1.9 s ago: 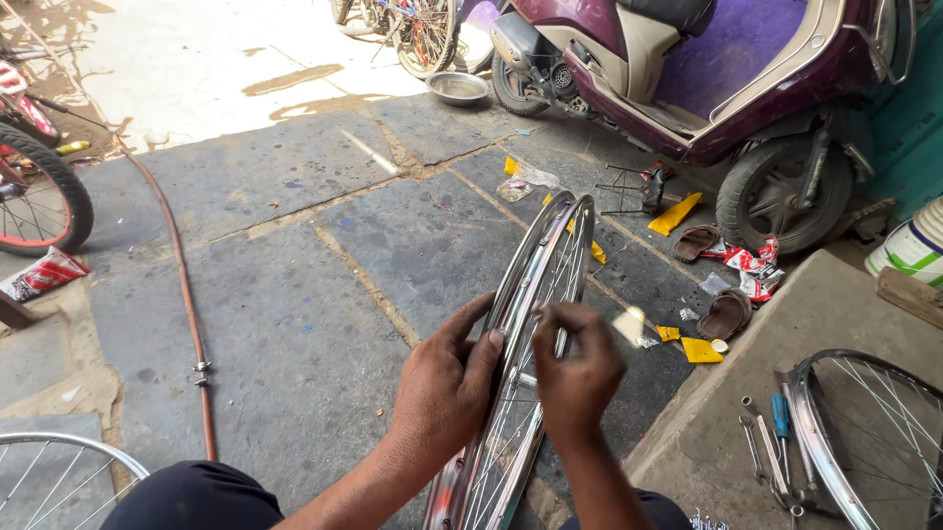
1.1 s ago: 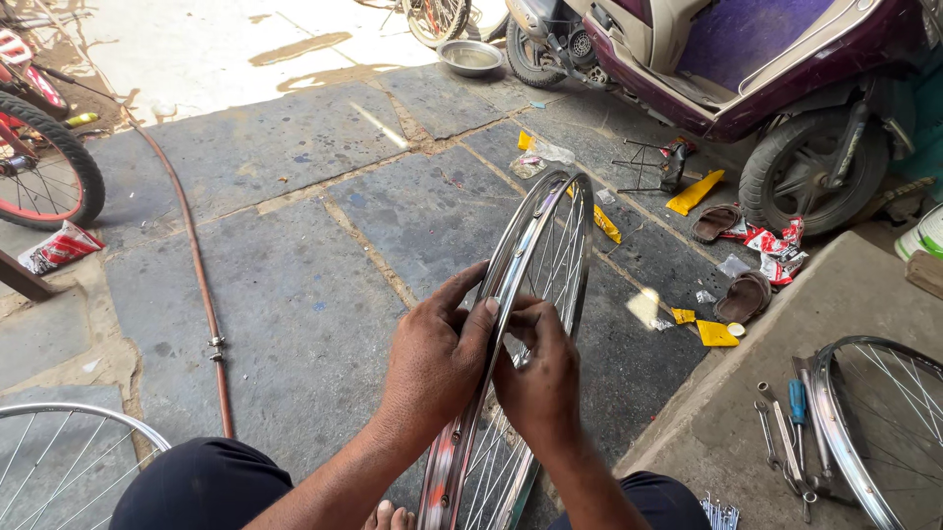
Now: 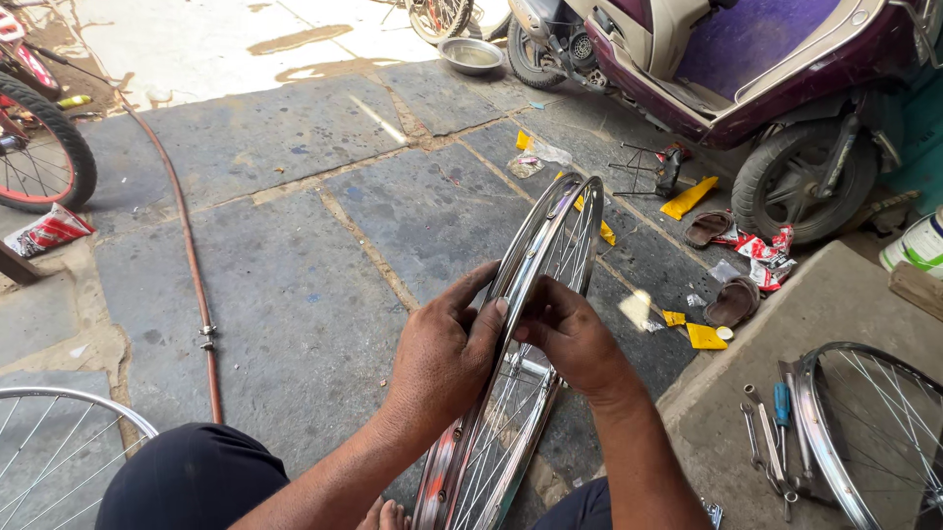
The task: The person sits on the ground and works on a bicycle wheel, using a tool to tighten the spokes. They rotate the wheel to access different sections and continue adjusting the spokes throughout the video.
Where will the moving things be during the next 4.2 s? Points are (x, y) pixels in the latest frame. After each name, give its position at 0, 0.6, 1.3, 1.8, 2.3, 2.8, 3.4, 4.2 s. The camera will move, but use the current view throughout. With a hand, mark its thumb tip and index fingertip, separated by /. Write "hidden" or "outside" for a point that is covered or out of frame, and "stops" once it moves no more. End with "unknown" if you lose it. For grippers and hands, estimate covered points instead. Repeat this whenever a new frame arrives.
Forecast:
chrome spoked bicycle wheel: (516, 361) (518, 364) (527, 355) (522, 354) (535, 352) (527, 360) (514, 373) (514, 370)
small round metal spoke wrench: (520, 329) (540, 337) (561, 345) (558, 344) (556, 343) (554, 342) hidden hidden
left hand: (498, 308)/(489, 269) (505, 306)/(494, 267) (506, 331)/(500, 283) (499, 318)/(494, 276) (519, 344)/(510, 286) (516, 307)/(510, 261) (499, 310)/(493, 271) (492, 343)/(485, 293)
right hand: (510, 326)/(513, 305) (507, 313)/(507, 291) (541, 330)/(550, 322) (522, 334)/(522, 311) (536, 299)/(561, 295) (544, 322)/(554, 318) (521, 338)/(499, 316) (521, 334)/(523, 320)

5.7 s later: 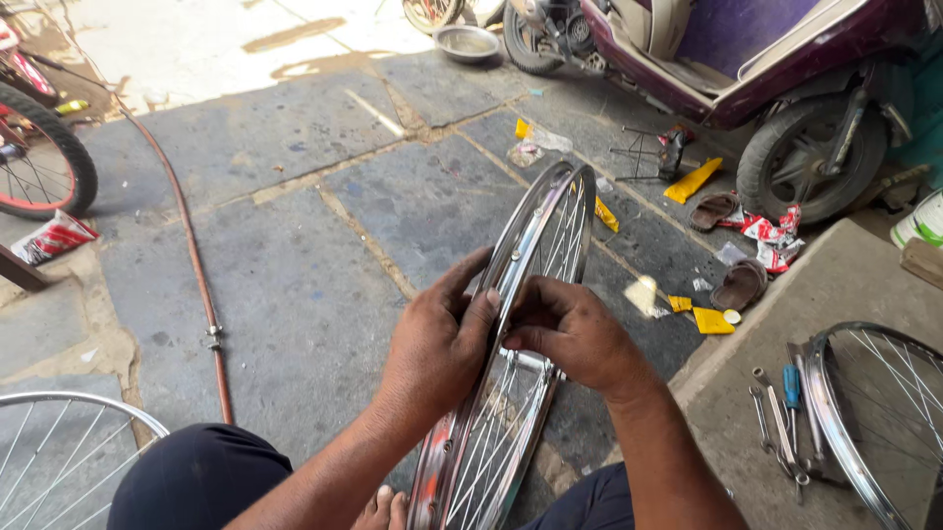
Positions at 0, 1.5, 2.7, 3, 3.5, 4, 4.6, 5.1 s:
chrome spoked bicycle wheel: (513, 353) (516, 350) (528, 338) (520, 332) (512, 345) (526, 347) (532, 337) (522, 348)
left hand: (492, 290)/(482, 248) (506, 271)/(499, 229) (501, 339)/(492, 287) (490, 316)/(483, 274) (485, 304)/(478, 266) (499, 336)/(489, 284) (503, 344)/(495, 285) (498, 317)/(494, 268)
right hand: (509, 333)/(508, 315) (469, 349)/(478, 322) (528, 287)/(537, 276) (524, 323)/(525, 309) (503, 327)/(506, 297) (531, 323)/(536, 305) (528, 329)/(517, 321) (510, 329)/(512, 301)

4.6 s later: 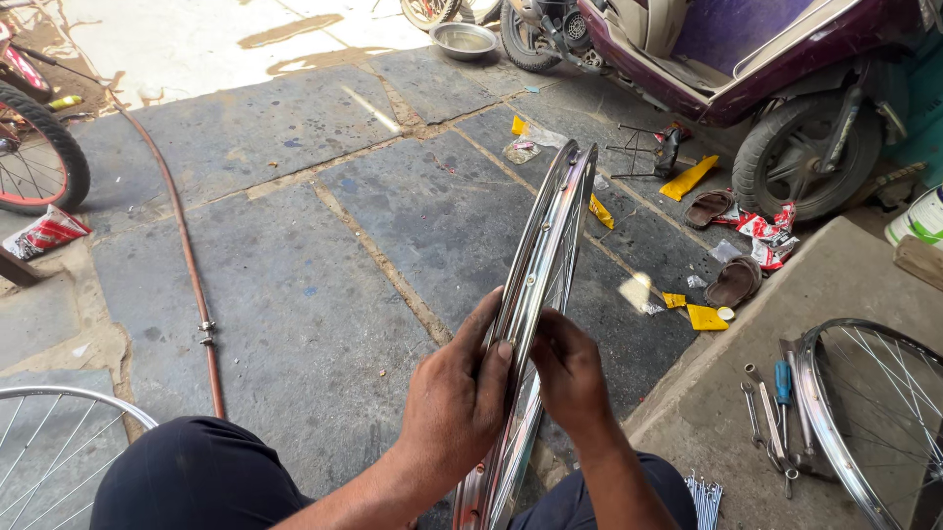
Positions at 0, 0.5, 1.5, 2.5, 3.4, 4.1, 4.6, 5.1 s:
chrome spoked bicycle wheel: (530, 342) (520, 352) (525, 350) (522, 347) (525, 353) (523, 360) (524, 351) (522, 351)
left hand: (502, 348)/(494, 289) (497, 321)/(493, 273) (511, 299)/(502, 255) (509, 286)/(500, 245) (512, 318)/(508, 264) (491, 352)/(488, 294) (497, 324)/(490, 271) (498, 314)/(490, 268)
right hand: (526, 334)/(516, 325) (509, 333)/(511, 305) (508, 343)/(488, 345) (494, 367)/(504, 357) (508, 320)/(512, 309) (525, 317)/(532, 307) (517, 343)/(522, 332) (498, 346)/(513, 333)

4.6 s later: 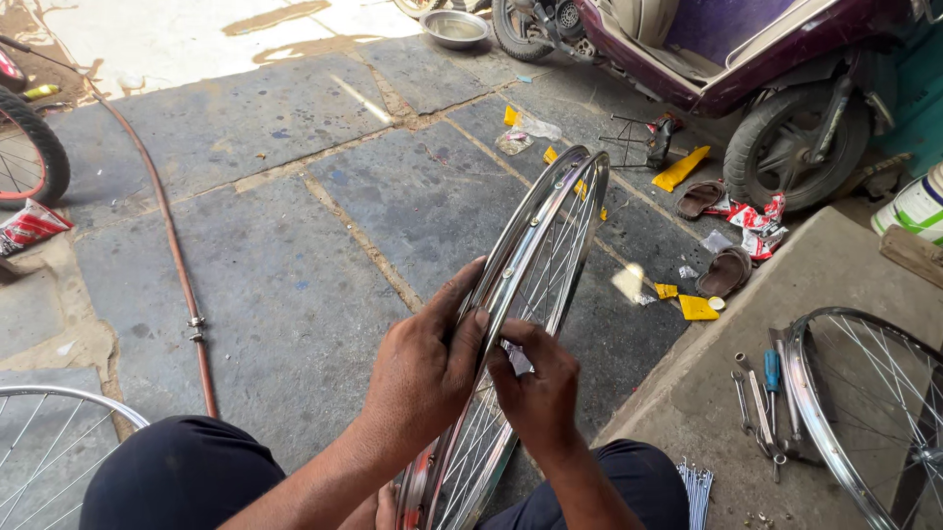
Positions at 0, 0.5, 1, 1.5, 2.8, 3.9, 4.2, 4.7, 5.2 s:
chrome spoked bicycle wheel: (508, 346) (506, 347) (511, 347) (516, 347) (508, 348) (562, 277) (555, 303) (528, 322) (511, 351)
small round metal spoke wrench: (508, 347) (499, 332) hidden hidden hidden hidden hidden (544, 319) (546, 317)
left hand: (480, 320)/(473, 267) (481, 310)/(472, 263) (491, 304)/(488, 262) (498, 306)/(497, 261) (494, 283)/(485, 239) (529, 309)/(529, 261) (525, 302)/(523, 256) (511, 290)/(509, 253) (512, 282)/(504, 247)
right hand: (501, 338)/(506, 327) (482, 342)/(498, 328) (495, 348)/(498, 332) (505, 346)/(494, 321) (479, 346)/(464, 361) (583, 264)/(587, 265) (550, 303)/(547, 294) (523, 300)/(537, 289) (525, 297)/(540, 287)

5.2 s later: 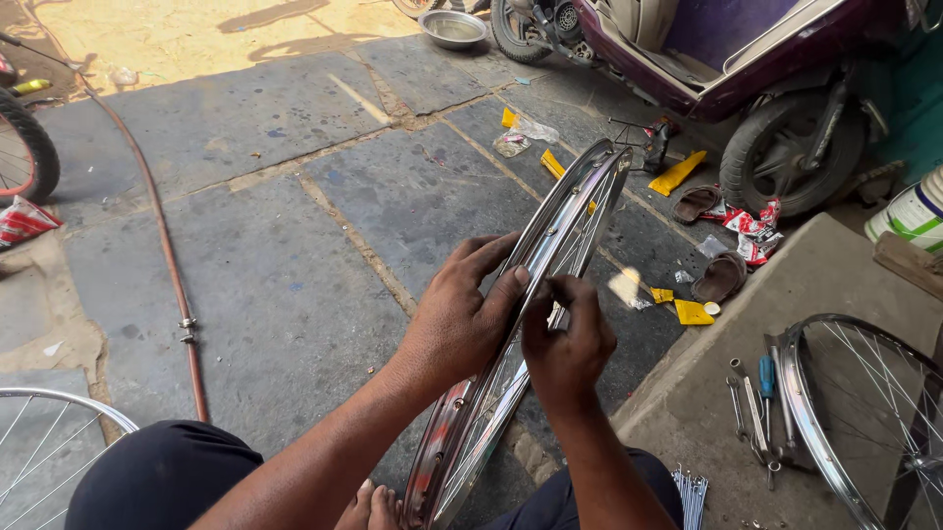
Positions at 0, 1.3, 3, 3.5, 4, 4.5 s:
chrome spoked bicycle wheel: (519, 339) (530, 317) (695, 247) (922, 342) outside (901, 354)
small round metal spoke wrench: (554, 306) (504, 325) outside outside outside outside
left hand: (522, 270)/(513, 236) (514, 240)/(508, 216) (835, 246)/(866, 190) (893, 388)/(930, 385) (874, 439)/(905, 430) (465, 337)/(463, 325)
right hand: (533, 286)/(548, 277) (474, 323)/(499, 299) outside outside outside outside

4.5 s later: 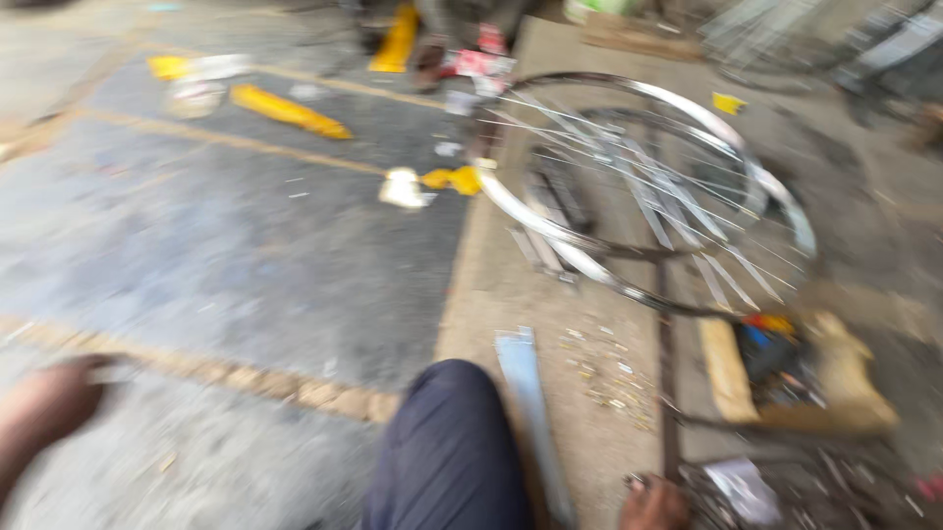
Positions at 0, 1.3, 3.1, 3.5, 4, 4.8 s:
chrome spoked bicycle wheel: hidden outside hidden outside (77, 359) (91, 421)
small round metal spoke wrench: (637, 483) (284, 468) (312, 391) (329, 379) hidden hidden
left hand: (192, 409)/(187, 394) outside unknown
right hand: (633, 465)/(643, 459) (279, 468)/(275, 451) (309, 385)/(297, 378) (321, 357)/(323, 370) (222, 309)/(233, 334) (242, 355)/(249, 375)

